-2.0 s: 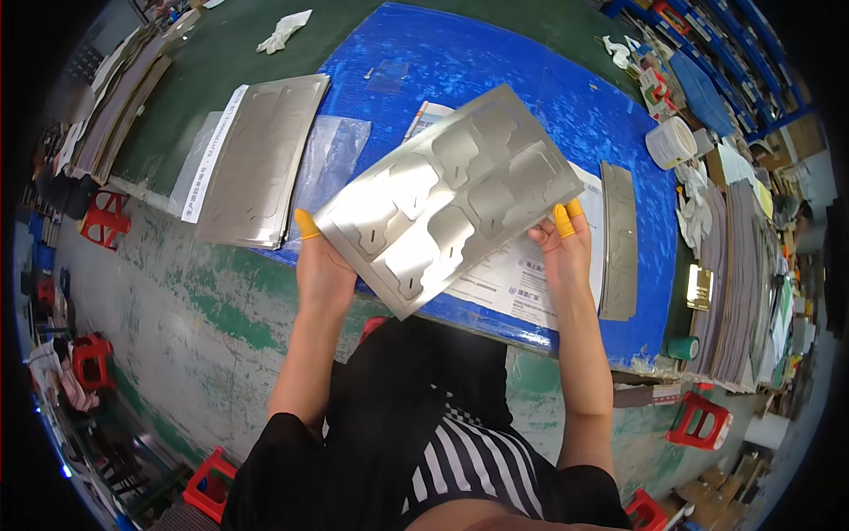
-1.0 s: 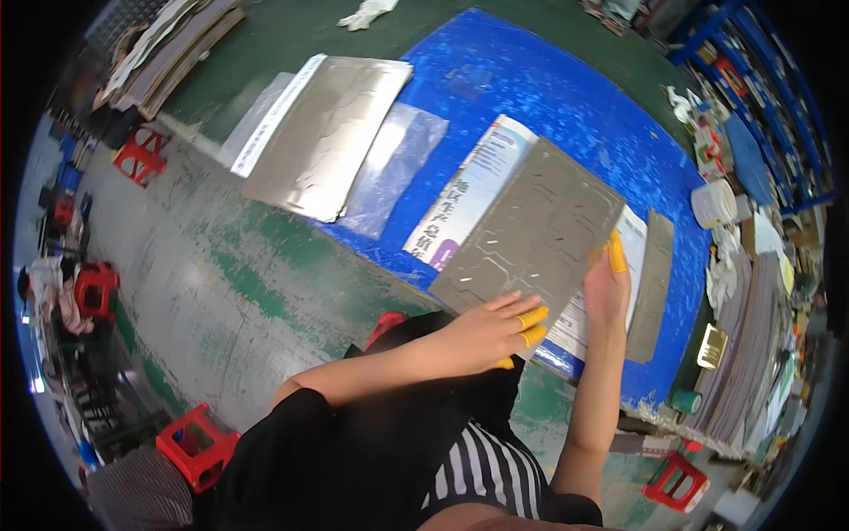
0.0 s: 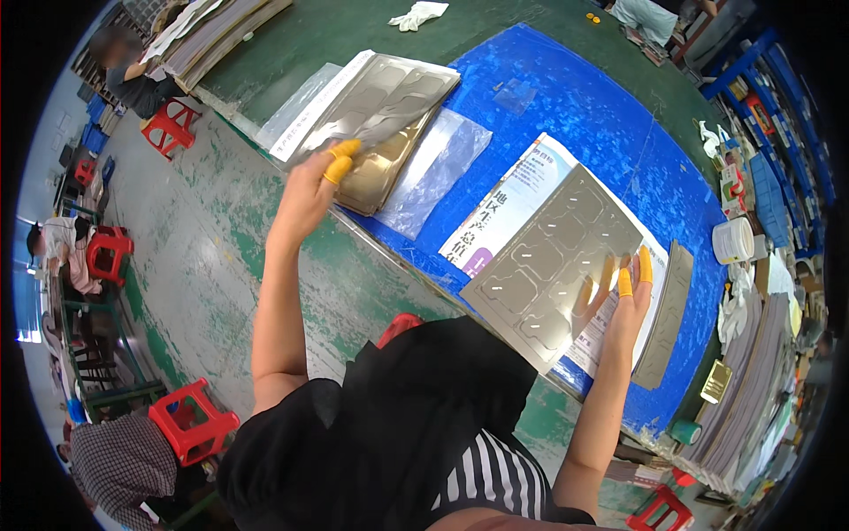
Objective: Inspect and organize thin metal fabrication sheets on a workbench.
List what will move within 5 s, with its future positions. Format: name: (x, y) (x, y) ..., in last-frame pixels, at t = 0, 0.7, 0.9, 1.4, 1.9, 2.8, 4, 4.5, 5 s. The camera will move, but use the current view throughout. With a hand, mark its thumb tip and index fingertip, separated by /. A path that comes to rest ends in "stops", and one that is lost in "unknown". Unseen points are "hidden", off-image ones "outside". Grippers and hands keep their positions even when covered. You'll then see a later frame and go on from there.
etched thin metal sheet: (371, 117) (375, 115) (371, 118) (388, 87) (542, 222) (571, 240) (554, 266) stops
etched thin metal sheet: hidden hidden hidden hidden (376, 127) (376, 127) (376, 127) (376, 127) (367, 96)
left hand: (345, 162)/(345, 149) (355, 194)/(368, 168) (357, 197)/(369, 170) (273, 117)/(279, 98) (422, 188)/(440, 175) (533, 332)/(560, 329) (478, 288)/(501, 255) (360, 208)/(346, 163) (269, 124)/(280, 117)
right hand: (625, 275)/(643, 254) (622, 280)/(639, 253) (619, 279)/(637, 252) (621, 273)/(634, 251) (634, 272)/(638, 253) (646, 271)/(628, 247) (621, 279)/(645, 256) (614, 275)/(638, 251) (615, 275)/(635, 252)

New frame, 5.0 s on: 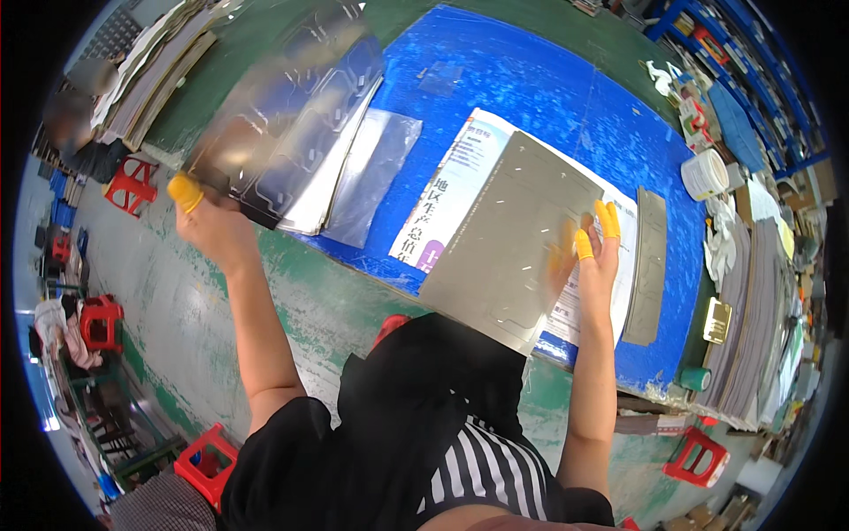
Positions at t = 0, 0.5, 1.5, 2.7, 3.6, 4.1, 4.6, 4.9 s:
etched thin metal sheet: (285, 119) (384, 175) (510, 237) (558, 238) (581, 214) (567, 220) (567, 227) (545, 247)
left hand: (197, 174)/(207, 164) (264, 190)/(286, 177) (507, 337)/(527, 326) (509, 301)/(524, 250) (548, 209)/(553, 203) (533, 237)/(541, 229) (534, 244)/(540, 239) (553, 246)/(558, 249)
right hand: (582, 237)/(599, 208) (580, 239)/(594, 207) (600, 232)/(601, 209) (611, 252)/(612, 229) (636, 261)/(638, 240) (619, 259)/(621, 243) (611, 261)/(608, 250) (593, 258)/(581, 246)

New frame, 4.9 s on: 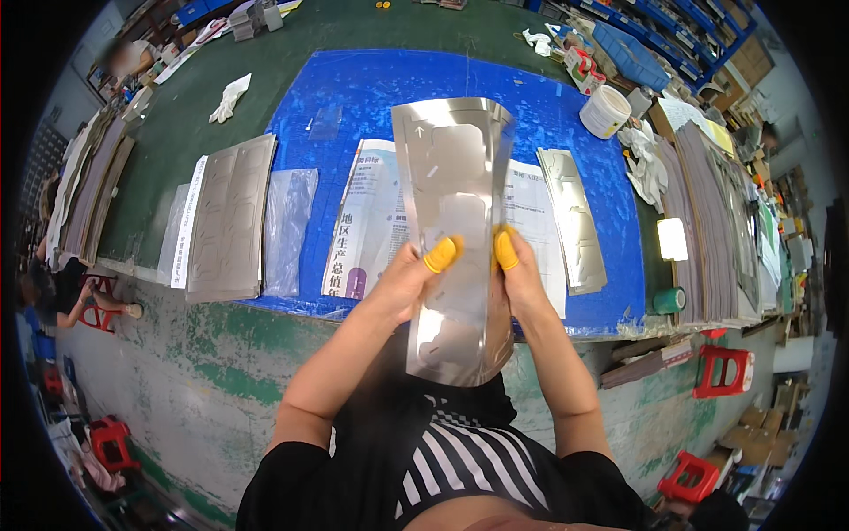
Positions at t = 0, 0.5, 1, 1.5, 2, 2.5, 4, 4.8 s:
etched thin metal sheet: (458, 239) (471, 217) (458, 249) (480, 257) (462, 289) (468, 266) (460, 265) (460, 282)
left hand: (449, 235)/(460, 236) (435, 237)/(437, 235) (442, 253)/(450, 251) (437, 285)/(441, 263) (447, 217)/(461, 214) (442, 205)/(444, 204) (425, 209)/(430, 205) (413, 232)/(386, 205)
right hand: (500, 231)/(489, 225) (516, 233)/(508, 224) (487, 252)/(478, 249) (549, 201)/(536, 208) (515, 220)/(496, 225) (539, 215)/(521, 207) (538, 222)/(536, 203) (489, 357)/(482, 353)

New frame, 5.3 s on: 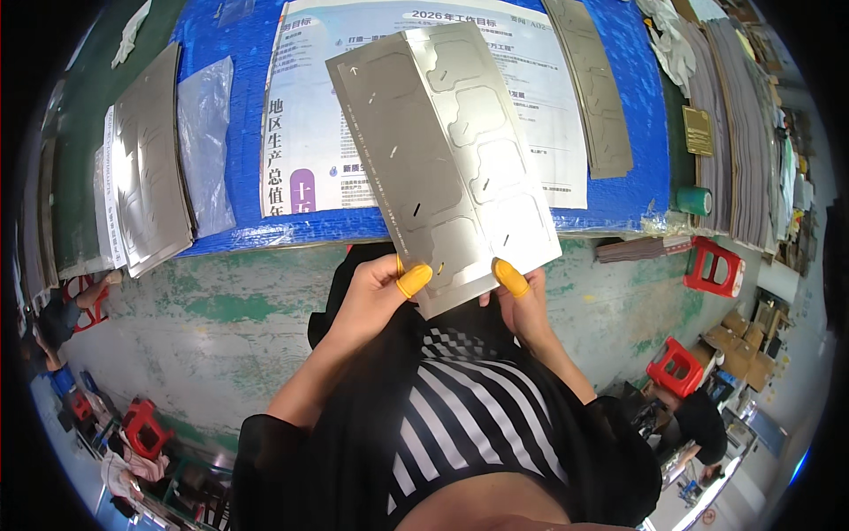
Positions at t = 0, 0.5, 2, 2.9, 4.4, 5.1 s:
etched thin metal sheet: (444, 166) (447, 166) (459, 160) (461, 169) (469, 173) (472, 170)
left hand: (425, 272)/(433, 268) (430, 278)/(438, 269) (439, 268)/(451, 260) (440, 269)/(452, 256) (463, 292)/(483, 270) (466, 294)/(473, 271)
right hand: (499, 266)/(489, 257) (494, 271)/(505, 247) (513, 273)/(515, 247) (514, 288)/(506, 307) (488, 213)/(489, 185) (439, 267)/(430, 228)

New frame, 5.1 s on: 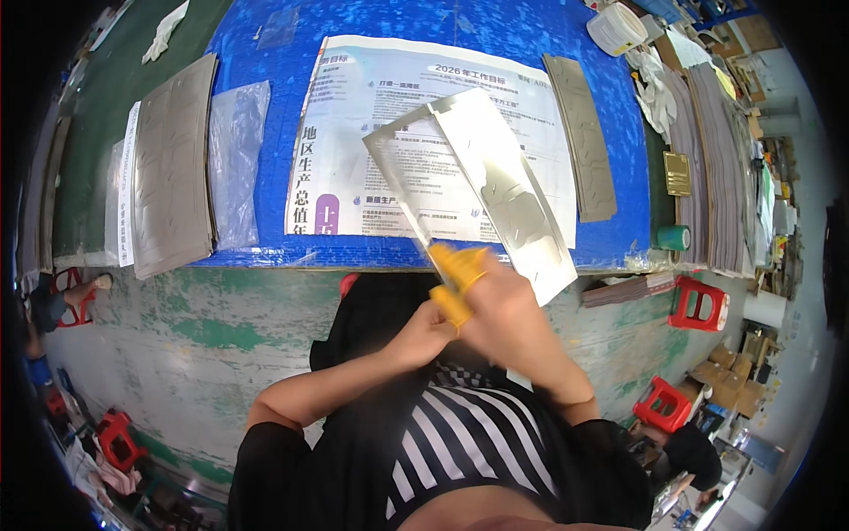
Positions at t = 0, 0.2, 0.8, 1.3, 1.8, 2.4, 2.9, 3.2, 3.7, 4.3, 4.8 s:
etched thin metal sheet: (475, 212) (474, 210) (476, 210) (489, 214) (465, 205) (455, 221) (459, 226) (455, 227) (450, 219) (451, 226) (457, 232)
narrow etched metal strip: (418, 226) (403, 209) (598, 137) (588, 137) (599, 141) stops
left hand: (467, 325)/(472, 305) (465, 319)/(475, 300) (467, 310)/(483, 301) (464, 312)/(490, 304) (419, 315)/(436, 296) (419, 158)/(416, 130) (415, 150)/(413, 132) (416, 145)/(410, 132) (419, 148)/(418, 135) (428, 144)/(427, 136) (429, 151)/(429, 137)
right hand: (450, 294)/(446, 258) (456, 268)/(460, 242) (622, 141)/(617, 128) (605, 144)/(612, 138) (521, 114)/(501, 115) (512, 187)/(516, 171) (511, 172)/(525, 164) (517, 173)/(523, 169) (505, 193)/(513, 189) (506, 197)/(525, 193) (502, 226)/(512, 212)

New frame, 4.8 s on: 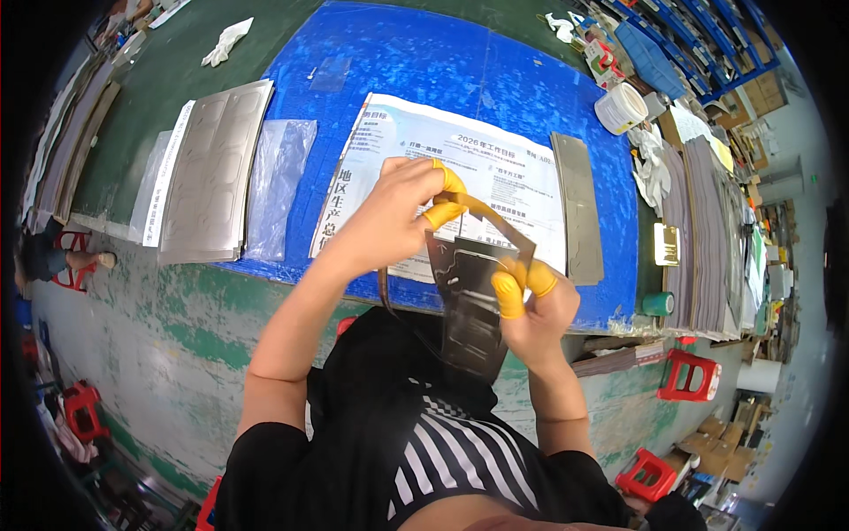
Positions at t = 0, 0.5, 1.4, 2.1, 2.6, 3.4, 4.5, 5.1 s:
etched thin metal sheet: (458, 276) (452, 236) (468, 213) (467, 212) (468, 229) (456, 225) (462, 153) (498, 128)
narrow etched metal strip: hidden (479, 242) (498, 222) (503, 217) (497, 233) (484, 227) (506, 163) (367, 182)
left hand: (444, 207)/(446, 196) (429, 154)/(437, 138) (439, 252)/(441, 250) (440, 268)/(432, 264) (444, 248)/(448, 232) (467, 254)/(456, 249) (450, 218)/(454, 210) (387, 180)/(390, 167)
right hand: (496, 275)/(505, 264) (500, 276)/(494, 268) (515, 251)/(512, 242) (517, 243)/(505, 243) (526, 248)/(515, 231) (516, 245)/(500, 254) (561, 175)/(549, 181) (589, 127)/(573, 129)

